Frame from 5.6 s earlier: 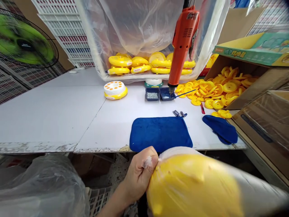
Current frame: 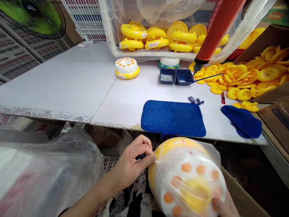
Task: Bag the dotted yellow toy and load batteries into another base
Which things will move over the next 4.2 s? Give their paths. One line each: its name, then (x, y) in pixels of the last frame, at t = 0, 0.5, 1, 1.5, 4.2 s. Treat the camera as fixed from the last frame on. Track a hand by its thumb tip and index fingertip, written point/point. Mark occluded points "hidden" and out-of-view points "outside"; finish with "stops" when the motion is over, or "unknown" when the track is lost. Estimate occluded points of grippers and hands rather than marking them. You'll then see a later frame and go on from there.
left hand: (156, 156)/(152, 164) (161, 158)/(158, 165) (149, 159)/(153, 164) (151, 156)/(156, 162) unknown
right hand: (215, 195)/(206, 164) (211, 193)/(199, 166) (209, 187)/(201, 165) (210, 188)/(201, 165) (60, 202)/(19, 204)

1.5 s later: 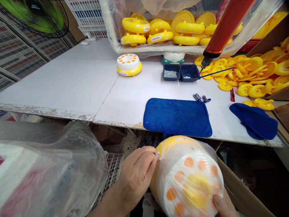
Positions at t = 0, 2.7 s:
right hand: (215, 192)/(205, 165) (64, 200)/(25, 201)

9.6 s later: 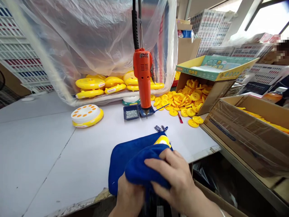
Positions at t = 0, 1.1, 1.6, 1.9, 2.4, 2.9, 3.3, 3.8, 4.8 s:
round yellow toy base: (162, 143) (118, 188) (123, 182) (117, 177) (107, 169) (103, 161) (114, 163) (112, 158) (129, 172)
small blue wiping cloth: (147, 166) (139, 172) (162, 165) (145, 161) (144, 182) (123, 216) (123, 154) (102, 206) (195, 138)
left hand: (145, 170)/(143, 158) (127, 195)/(123, 173) (124, 194)/(115, 179) unknown
right hand: (158, 173)/(148, 160) (152, 168)/(144, 157) (163, 158)/(157, 148) (154, 155)/(147, 145) (151, 157)/(144, 151) outside/(129, 196) (122, 165)/(118, 148) (120, 198)/(104, 200) (195, 139)/(196, 128)

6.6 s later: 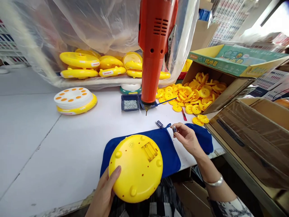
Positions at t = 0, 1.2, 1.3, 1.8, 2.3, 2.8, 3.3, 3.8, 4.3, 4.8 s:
dark AA battery: (174, 130) (156, 155) (156, 155) (155, 155) (154, 154) (154, 154) (155, 154) (155, 154) (154, 153) (153, 153)
dark AA battery: (160, 124) (160, 124) (160, 124) (160, 124) (160, 124) (161, 124) (166, 129) (153, 152) (153, 155) (153, 155)
left hand: (121, 163)/(120, 158) (123, 166)/(125, 157) stops
right hand: (174, 132)/(171, 128) (153, 148)/(153, 147) (153, 148)/(153, 149) (155, 148)/(154, 150) (166, 123)/(165, 122) (163, 124)/(161, 121) (166, 131)/(163, 125) (156, 152)/(152, 148) (161, 162)/(158, 164) (158, 163)/(157, 165)

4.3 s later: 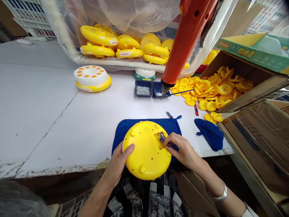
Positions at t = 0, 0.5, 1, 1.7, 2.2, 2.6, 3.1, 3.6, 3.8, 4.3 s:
round yellow toy base: (147, 150) (147, 151) (147, 149) (146, 150) (147, 150) (147, 151) (146, 152) (143, 149) (150, 148) (154, 151)
dark AA battery: (169, 115) (169, 115) (169, 115) (166, 120) (158, 141) (158, 142) (157, 143) (158, 140) hidden hidden
left hand: (135, 143)/(135, 137) (135, 142)/(134, 136) (134, 142)/(134, 136) (134, 142)/(133, 137) (134, 143)/(133, 137) (134, 142)/(134, 136) (134, 141)/(135, 137) (132, 148)/(130, 140) (138, 166)/(145, 152) (114, 150)/(118, 134)
right hand: (168, 147)/(166, 147) (165, 147)/(165, 149) (163, 144)/(163, 146) (170, 119)/(168, 120) (157, 135)/(157, 133) (157, 137)/(158, 139) (163, 142)/(163, 145) (174, 136)/(173, 137) (190, 130)/(171, 124) (185, 139)/(174, 123)

